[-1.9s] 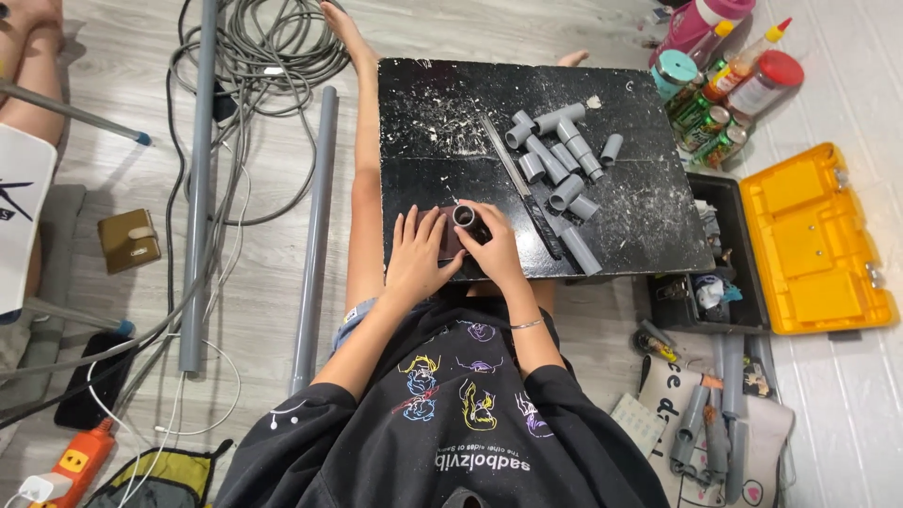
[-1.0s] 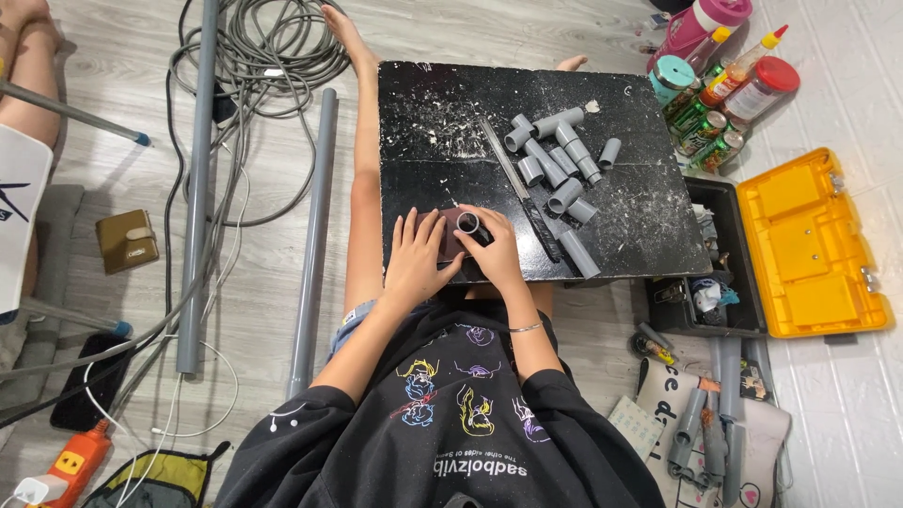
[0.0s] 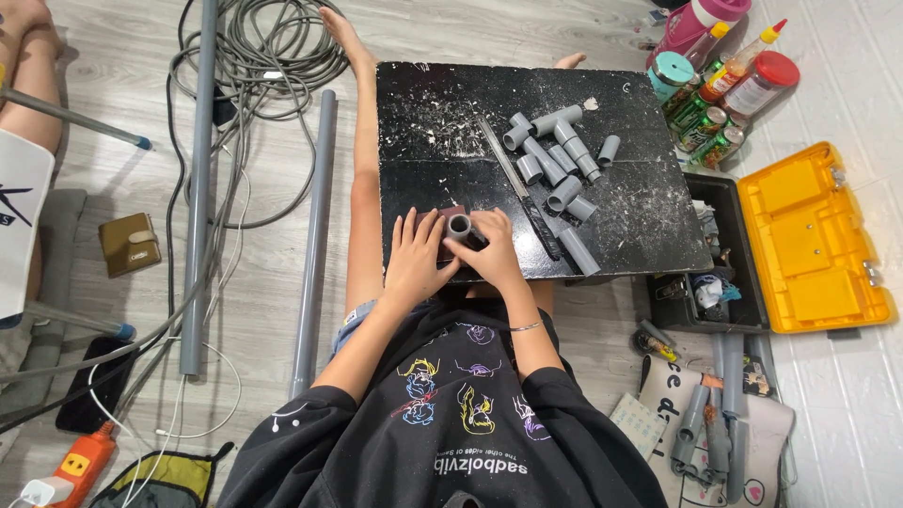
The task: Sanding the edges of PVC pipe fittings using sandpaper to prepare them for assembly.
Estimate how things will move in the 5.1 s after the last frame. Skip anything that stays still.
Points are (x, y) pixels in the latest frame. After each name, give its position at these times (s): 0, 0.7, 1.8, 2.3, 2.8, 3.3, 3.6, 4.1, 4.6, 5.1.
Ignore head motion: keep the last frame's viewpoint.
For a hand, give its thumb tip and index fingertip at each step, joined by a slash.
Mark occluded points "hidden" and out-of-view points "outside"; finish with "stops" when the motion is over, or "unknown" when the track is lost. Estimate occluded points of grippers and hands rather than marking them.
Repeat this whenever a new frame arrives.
right hand: (450, 245)/(452, 219) (448, 243)/(455, 217) (454, 235)/(464, 204) (447, 249)/(457, 221) (454, 234)/(464, 208) stops

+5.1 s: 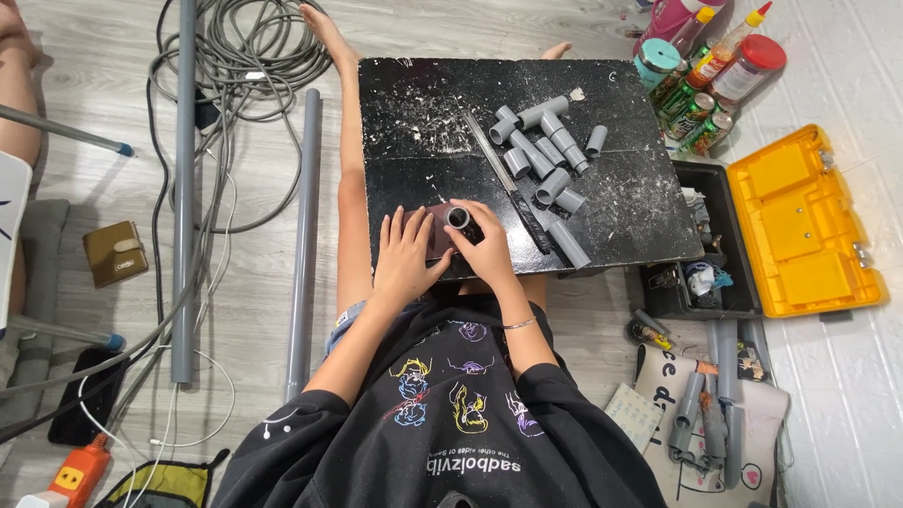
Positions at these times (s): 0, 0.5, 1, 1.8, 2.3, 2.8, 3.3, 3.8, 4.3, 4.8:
right hand: (443, 232)/(451, 207) (445, 230)/(454, 204) (442, 233)/(447, 205) (439, 238)/(446, 214) (432, 250)/(438, 230) (440, 236)/(444, 212) (438, 246)/(444, 224) (438, 245)/(444, 224) (437, 245)/(445, 224) (439, 236)/(444, 210)

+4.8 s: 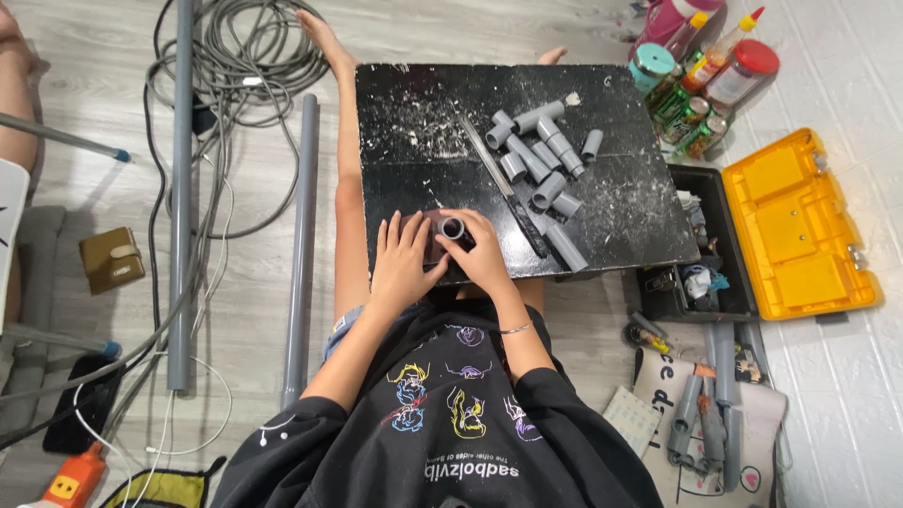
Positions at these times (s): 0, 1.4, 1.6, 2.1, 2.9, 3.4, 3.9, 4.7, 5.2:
left hand: (444, 256)/(425, 217) (436, 242)/(399, 202) (438, 247)/(414, 205) (427, 241)/(412, 205) (420, 240)/(430, 208) stops

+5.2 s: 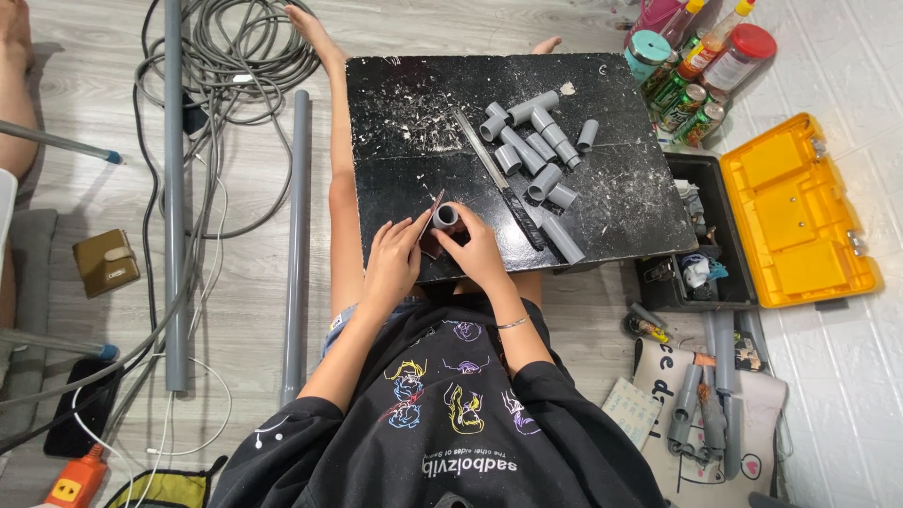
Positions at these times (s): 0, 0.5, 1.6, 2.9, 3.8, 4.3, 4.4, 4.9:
gray PVC pipe fitting: (450, 220) (449, 220) (447, 221) (442, 226) (459, 212) (452, 218) (452, 216) (460, 190)
right hand: (431, 235)/(441, 206) (430, 235)/(440, 206) (431, 236)/(440, 209) (428, 249)/(436, 219) (440, 226)/(449, 199) (436, 230)/(446, 202) (437, 230)/(446, 201) (446, 202)/(457, 175)

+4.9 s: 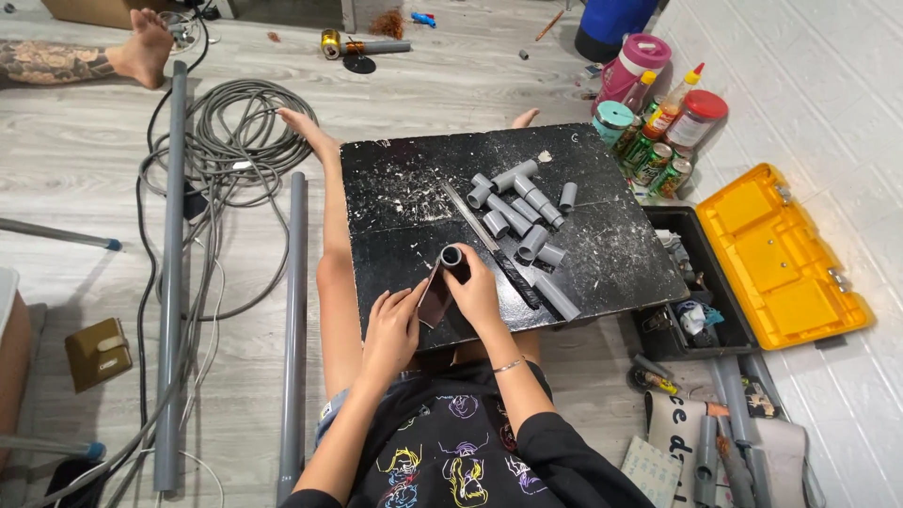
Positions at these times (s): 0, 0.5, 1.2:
gray PVC pipe fitting: (454, 261) (450, 272) (445, 295)
right hand: (442, 273)/(451, 247) (433, 285)/(445, 262) (432, 313)/(436, 286)

